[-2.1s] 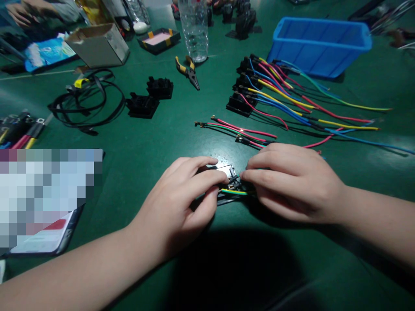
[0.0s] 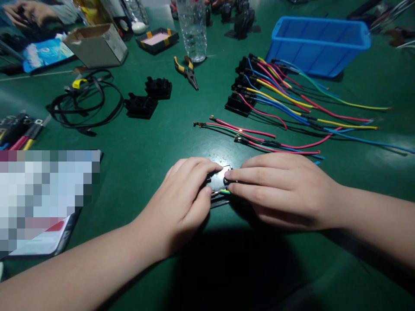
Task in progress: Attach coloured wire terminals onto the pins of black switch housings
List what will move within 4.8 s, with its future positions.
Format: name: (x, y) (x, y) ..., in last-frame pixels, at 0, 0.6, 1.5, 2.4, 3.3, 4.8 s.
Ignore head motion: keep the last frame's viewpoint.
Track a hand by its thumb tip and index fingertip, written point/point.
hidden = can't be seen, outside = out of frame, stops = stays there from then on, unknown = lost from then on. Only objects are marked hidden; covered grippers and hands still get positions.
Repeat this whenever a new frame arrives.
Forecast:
red wire with terminal: (259, 143) (259, 143) hidden (231, 154) (238, 151) (243, 149)
green wire with terminal: (227, 130) (227, 130) (227, 130) (222, 145) (225, 144) (226, 146)
short red wire with terminal: (243, 130) (243, 130) (243, 130) (232, 147) stops
teal and blue wire: (266, 149) (266, 149) hidden hidden (249, 159) (253, 161)
long red wire: (311, 145) (311, 145) (311, 145) (313, 140) (325, 138) (348, 146)
left hand: (209, 186)/(223, 173) (222, 198)/(224, 173) (213, 198)/(223, 171) stops
right hand: (251, 205)/(234, 194) (253, 198)/(239, 196) (253, 158)/(243, 140) (252, 161)/(242, 166) (253, 162)/(242, 165) (264, 166)/(246, 160)

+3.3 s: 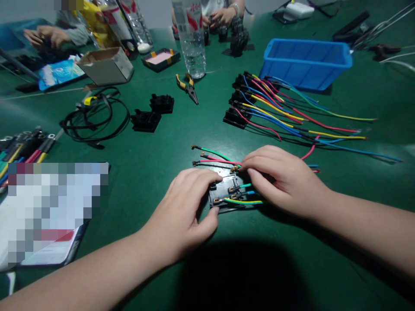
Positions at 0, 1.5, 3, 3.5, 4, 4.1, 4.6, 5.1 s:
red wire with terminal: (235, 164) (239, 162) (246, 172) (245, 173) (245, 175) (244, 175) (241, 181) (241, 182)
green wire with terminal: (223, 157) (224, 159) (233, 146) stops
short red wire with terminal: (231, 162) (231, 160) (239, 150) stops
teal and blue wire: (245, 170) (248, 173) (252, 158) stops
long red wire: (308, 155) (326, 163) (304, 152) (301, 154) (303, 156) (303, 156) (320, 167) (328, 166)
right hand: (248, 173)/(239, 176) (259, 177)/(243, 171) (246, 179)/(255, 183) (249, 180)/(245, 183) (252, 183)/(242, 181) (252, 183)/(242, 183) (252, 190)/(239, 185) (248, 191)/(242, 185)

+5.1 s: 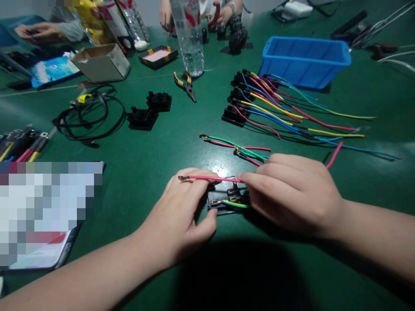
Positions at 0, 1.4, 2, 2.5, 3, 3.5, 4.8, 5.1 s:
red wire with terminal: (240, 181) (252, 169) (253, 169) (249, 172) (245, 172) (244, 175) (228, 179) (225, 179)
left hand: (211, 208)/(221, 183) (210, 205)/(220, 180) (211, 200)/(218, 177) (211, 200)/(222, 179) (210, 196)/(210, 171) (209, 197)/(214, 176) (211, 195)/(215, 182) (210, 196)/(213, 177)
right hand: (247, 190)/(241, 184) (259, 177)/(253, 178) (253, 176)/(247, 175) (254, 181)/(232, 172) (257, 180)/(236, 174) (257, 182)/(238, 181) (252, 192)/(231, 187) (247, 198)/(226, 189)

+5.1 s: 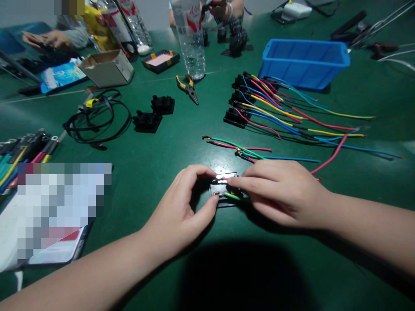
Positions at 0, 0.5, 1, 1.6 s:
black switch housing: (225, 189) (224, 190) (223, 201) (226, 202)
red wire with terminal: (228, 179) (227, 180) (224, 190) (226, 188)
left hand: (214, 195)/(216, 177) (213, 193)/(216, 176) (213, 187)/(216, 189) (216, 187)/(222, 190)
right hand: (249, 196)/(229, 188) (246, 206)/(228, 186) (249, 226)/(227, 197) (247, 211)/(227, 198)

